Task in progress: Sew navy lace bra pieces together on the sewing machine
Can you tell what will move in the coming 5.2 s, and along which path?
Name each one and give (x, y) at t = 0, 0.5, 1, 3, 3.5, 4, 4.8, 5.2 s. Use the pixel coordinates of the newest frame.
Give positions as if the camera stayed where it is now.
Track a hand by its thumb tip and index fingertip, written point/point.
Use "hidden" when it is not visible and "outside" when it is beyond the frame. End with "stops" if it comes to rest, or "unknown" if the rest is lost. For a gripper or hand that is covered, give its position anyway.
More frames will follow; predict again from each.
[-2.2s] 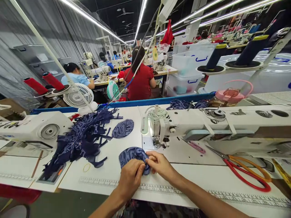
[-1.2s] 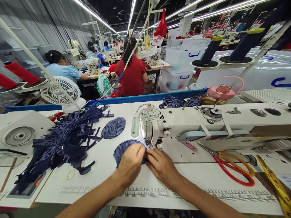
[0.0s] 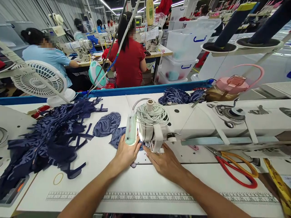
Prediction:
left hand: (139, 143)/(141, 141) (131, 150)/(143, 151) (133, 147)/(140, 147) unknown
right hand: (150, 154)/(143, 146) (165, 141)/(164, 142) (169, 139)/(166, 138) (151, 158)/(152, 160) (151, 158)/(152, 161) (156, 154)/(156, 158) (151, 156)/(148, 157) (150, 155)/(150, 158)

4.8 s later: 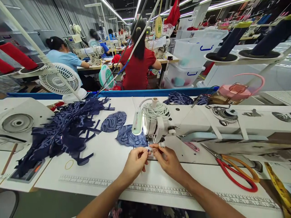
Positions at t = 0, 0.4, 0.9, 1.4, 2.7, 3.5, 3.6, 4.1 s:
left hand: (150, 151)/(150, 157) (144, 149)/(143, 154) (143, 143)/(143, 147) (142, 142)/(144, 144) (139, 145)/(144, 146) (136, 146)/(145, 145) (138, 146)/(145, 146) (140, 148)/(145, 145)
right hand: (154, 150)/(151, 152) (153, 150)/(152, 153) (156, 151)/(148, 147) (157, 149)/(149, 145) (158, 149)/(148, 143) (157, 148)/(148, 142) (157, 148)/(148, 143) (161, 146)/(158, 150)

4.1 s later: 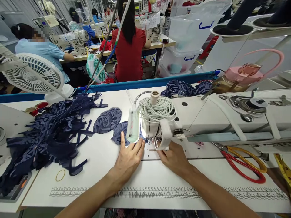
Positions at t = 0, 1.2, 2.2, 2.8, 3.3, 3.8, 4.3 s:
navy lace bra cup: (123, 134) (121, 130) (121, 131) (121, 130) (121, 131) (113, 160) (120, 172)
left hand: (139, 149)/(144, 144) (131, 147)/(142, 142) (131, 149)/(144, 141) (134, 148)/(144, 141) (129, 140)/(134, 143) (125, 166)/(129, 164) (126, 170)/(130, 172)
right hand: (162, 145)/(159, 149) (165, 143)/(162, 146) (164, 144)/(161, 147) (166, 143)/(160, 144) (160, 144)/(159, 149) (150, 161)/(139, 157) (131, 175)/(129, 171)

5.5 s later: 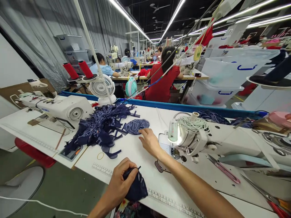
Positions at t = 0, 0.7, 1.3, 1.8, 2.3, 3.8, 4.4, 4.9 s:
navy lace bra cup: (135, 185) (145, 182) (150, 202) (156, 197) (157, 197) (157, 175) (158, 171) (159, 168)
navy lace bra cup: (136, 126) (142, 156) (155, 186) (154, 190) (154, 192) (153, 180) (154, 176) (154, 175)
left hand: (136, 167)/(136, 174) (147, 171)/(152, 174) (163, 170)/(160, 173) (169, 175)/(169, 179) (170, 172)/(168, 176) (167, 154)/(168, 155) (167, 152)/(165, 154) (170, 151)/(166, 151)
right hand: (142, 137)/(140, 135) (164, 166)/(159, 166) (186, 186)/(175, 175) (173, 175)/(171, 178) (173, 178)/(170, 178) (179, 165)/(175, 160) (178, 164)/(176, 157) (180, 164)/(176, 157)

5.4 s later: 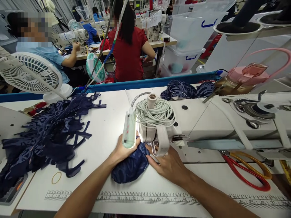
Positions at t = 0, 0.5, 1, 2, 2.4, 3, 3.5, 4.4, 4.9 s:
navy lace bra cup: (130, 167) (130, 164) (130, 165) (130, 162) (128, 160) (129, 189) (136, 197) (135, 183) (135, 209)
navy lace bra cup: (131, 165) (132, 162) (131, 163) (131, 160) (129, 157) (134, 181) (140, 189) (154, 179) (159, 176)
left hand: (138, 139)/(137, 138) (139, 140)/(138, 140) (140, 140)/(139, 140) (139, 140)/(136, 141) (136, 139)/(136, 140) (123, 168)/(123, 173) (126, 198)/(136, 183) (127, 181)/(135, 180) (150, 194)/(149, 188)
right hand: (151, 153)/(149, 148) (167, 146)/(160, 148) (156, 151)/(146, 147) (162, 147)/(160, 153) (158, 145)/(157, 150) (133, 190)/(134, 197) (133, 192)/(143, 196) (159, 182)/(162, 189) (167, 190)/(156, 183)

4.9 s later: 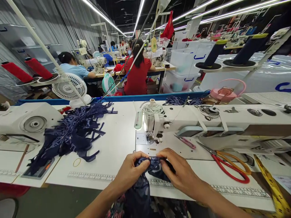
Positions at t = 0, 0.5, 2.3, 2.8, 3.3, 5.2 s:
navy lace bra cup: (139, 191) (139, 192) (109, 132) stops
navy lace bra cup: (159, 170) (166, 177) (121, 118) stops
left hand: (151, 160)/(151, 162) (150, 163)/(148, 164) (71, 131)/(67, 130) (69, 133)/(64, 133) (62, 127)/(58, 127) (123, 164)/(118, 163)
right hand: (162, 161)/(156, 156) (153, 162)/(152, 165) unknown

